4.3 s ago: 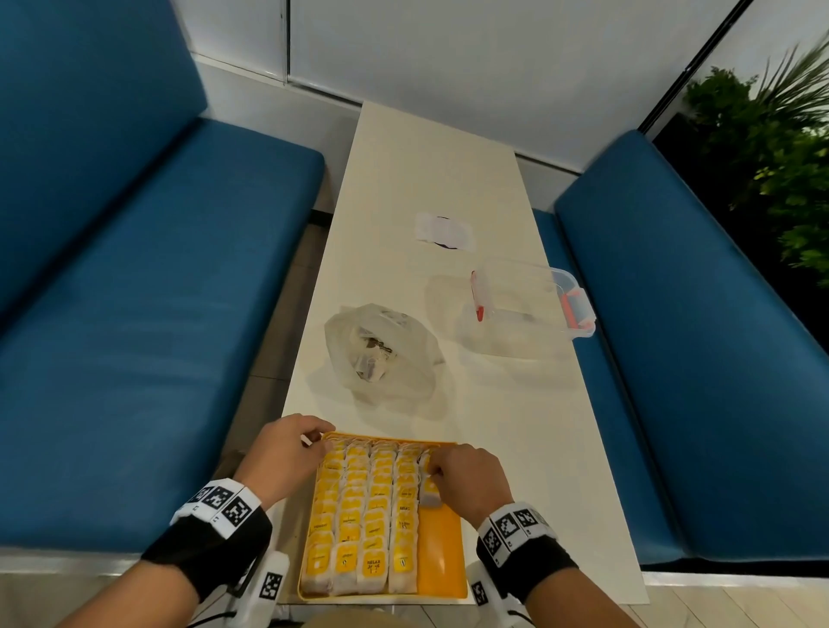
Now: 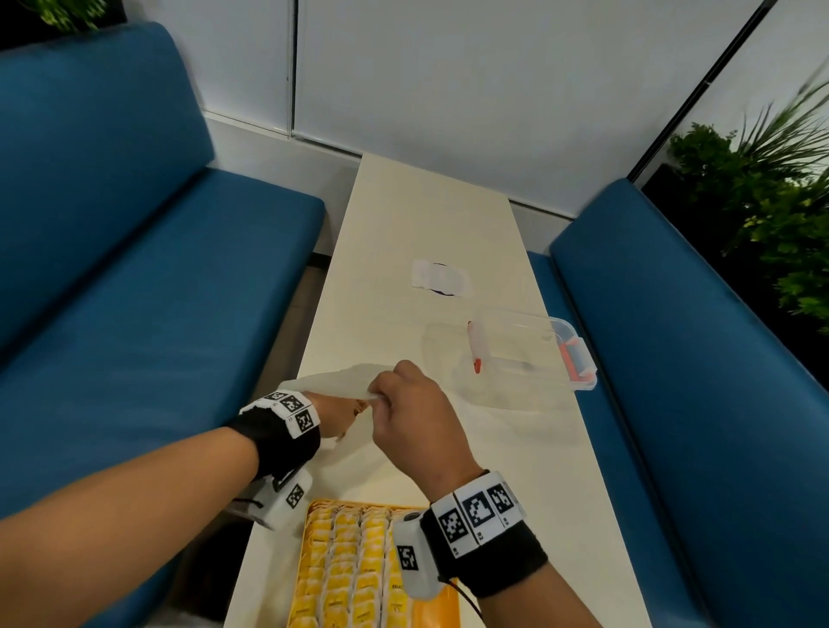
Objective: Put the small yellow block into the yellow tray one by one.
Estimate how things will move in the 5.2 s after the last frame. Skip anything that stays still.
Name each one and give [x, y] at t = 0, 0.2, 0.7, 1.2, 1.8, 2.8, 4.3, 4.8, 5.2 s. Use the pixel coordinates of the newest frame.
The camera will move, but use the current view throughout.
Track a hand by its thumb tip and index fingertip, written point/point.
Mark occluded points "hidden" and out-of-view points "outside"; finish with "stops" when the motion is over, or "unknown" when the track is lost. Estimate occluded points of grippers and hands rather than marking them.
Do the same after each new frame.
translucent plastic bag: [339, 386] [345, 389] [368, 394] [376, 391] [387, 404] [353, 412] stops
small yellow block: hidden hidden hidden hidden hidden [402, 466] [427, 588] [424, 573] [425, 577]
small yellow block: hidden hidden [318, 410] [315, 454] [351, 395] [377, 467] [329, 505] [325, 501] [342, 491]
left hand: [360, 404]/[360, 406] [359, 394]/[378, 400] [319, 412]/[333, 396] [324, 458]/[330, 439] [350, 400]/[365, 380] [399, 454]/[407, 443] [349, 495]/[355, 482] [346, 488]/[355, 478] [348, 457]/[370, 457]
right hand: [379, 394]/[369, 390] [395, 383]/[389, 385] [427, 384]/[420, 387] [447, 366]/[441, 366] [440, 414]/[435, 411] [412, 449]/[401, 445] [440, 565]/[430, 568] [429, 529]/[422, 521] [350, 510]/[351, 471]

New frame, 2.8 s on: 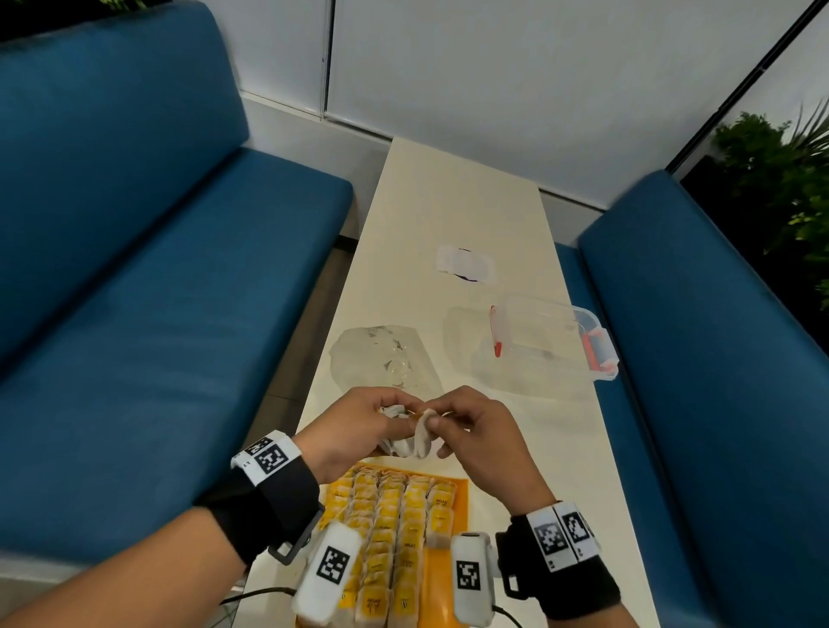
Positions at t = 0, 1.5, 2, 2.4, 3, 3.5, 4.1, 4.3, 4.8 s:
small yellow block: [424, 433] [439, 552] [437, 538] stops
small yellow block: hidden hidden hidden [381, 450] [399, 448] [393, 442] [409, 454] [403, 448] [422, 467]
small yellow block: [399, 434] [351, 467] [348, 464] [364, 456] [364, 441] [365, 430] [370, 437] [379, 447] [370, 456]
left hand: [420, 423]/[428, 414] [370, 460]/[376, 448] [368, 453]/[376, 445] [371, 425]/[392, 427] [384, 445]/[395, 424] [393, 435]/[393, 437] [404, 458]/[406, 425] [415, 465]/[408, 452] [396, 461]/[403, 451]
right hand: [432, 419]/[423, 415] [452, 533]/[442, 535] [444, 499]/[437, 491] [372, 471]/[373, 436] [401, 452]/[397, 439] [402, 441]/[406, 442] [421, 449]/[421, 448] [421, 444]/[420, 445] [449, 457]/[435, 460]

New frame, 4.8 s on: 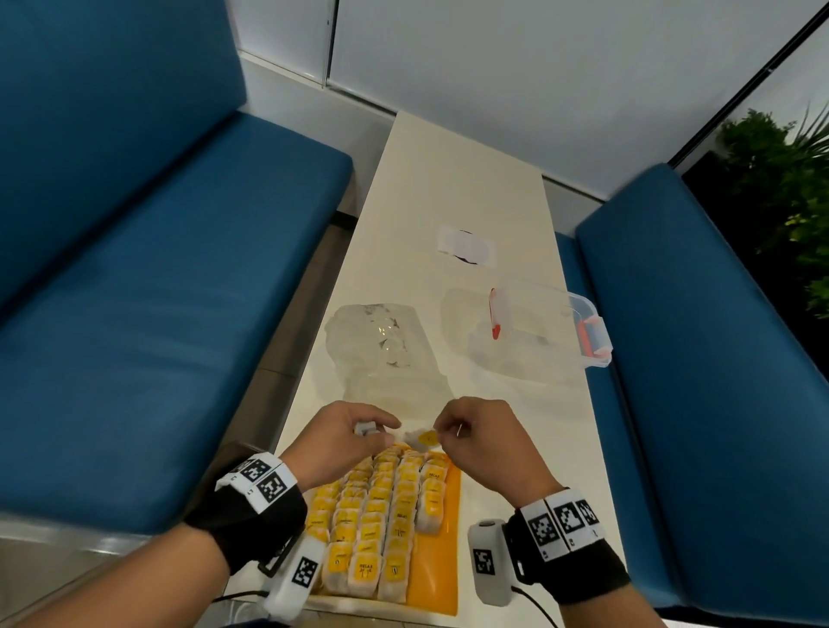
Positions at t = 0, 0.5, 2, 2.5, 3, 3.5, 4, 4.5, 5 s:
small yellow block: [424, 439] [426, 536] hidden [425, 532] [425, 532] hidden hidden hidden hidden
small yellow block: hidden hidden [361, 432] [383, 431] [419, 439] [418, 559] [418, 556] [420, 552] [421, 548]
small yellow block: [368, 429] [347, 434] hidden hidden [352, 442] [347, 445] [346, 439] [371, 412] [355, 411]
left hand: [393, 434]/[401, 425] [373, 439]/[378, 433] [364, 383]/[394, 413] [386, 426]/[390, 434] [369, 415]/[379, 431] [366, 419]/[375, 434] [357, 421]/[373, 426] [372, 415]/[397, 405] [360, 407]/[372, 391]
right hand: [448, 433]/[433, 434] [445, 518]/[440, 525] [367, 431]/[364, 424] [415, 433]/[394, 411] [435, 451]/[428, 449] [440, 547]/[438, 553] [432, 504]/[424, 497] [366, 453]/[359, 450] [423, 423]/[404, 418]

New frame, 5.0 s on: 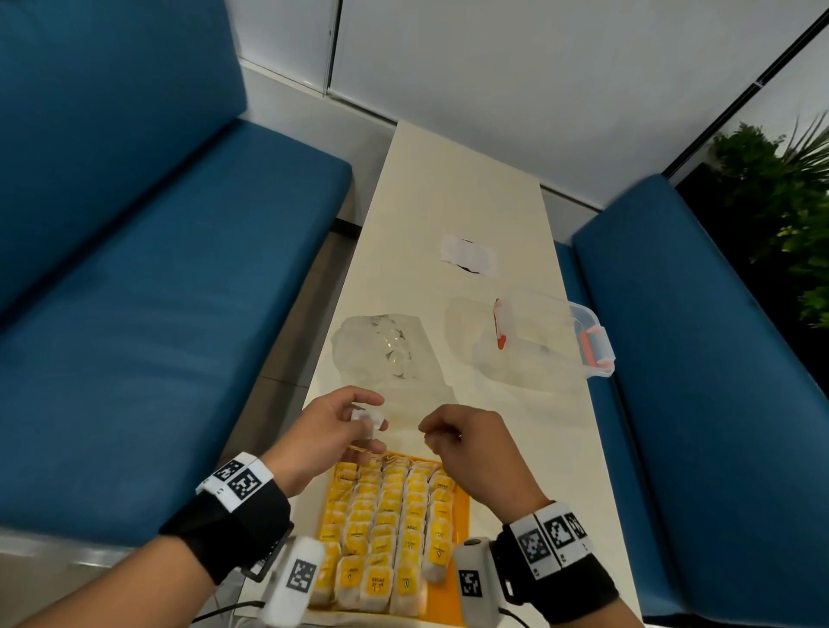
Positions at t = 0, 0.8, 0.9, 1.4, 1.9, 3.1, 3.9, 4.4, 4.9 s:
yellow tray of blocks: [390, 536] [390, 536] [390, 536] [390, 536] [390, 536] [390, 536] [390, 536] [403, 532] [426, 530]
small yellow block: [368, 423] [384, 414] [386, 416] [408, 417] [408, 418] [422, 589] [423, 589] [452, 573] [452, 573]
left hand: [373, 419]/[384, 403] [374, 429]/[389, 411] [379, 426]/[392, 417] [401, 408]/[407, 412] [408, 425]/[418, 418] [345, 472]/[348, 437] [344, 472]/[349, 440] [360, 469]/[357, 441] [367, 416]/[364, 375]
right hand: [435, 436]/[417, 431] [466, 411]/[456, 409] [466, 400]/[458, 397] [424, 419]/[421, 413] [418, 415]/[415, 410] [444, 556]/[441, 561] [445, 554]/[433, 548] [486, 510]/[480, 504] [454, 428]/[461, 377]

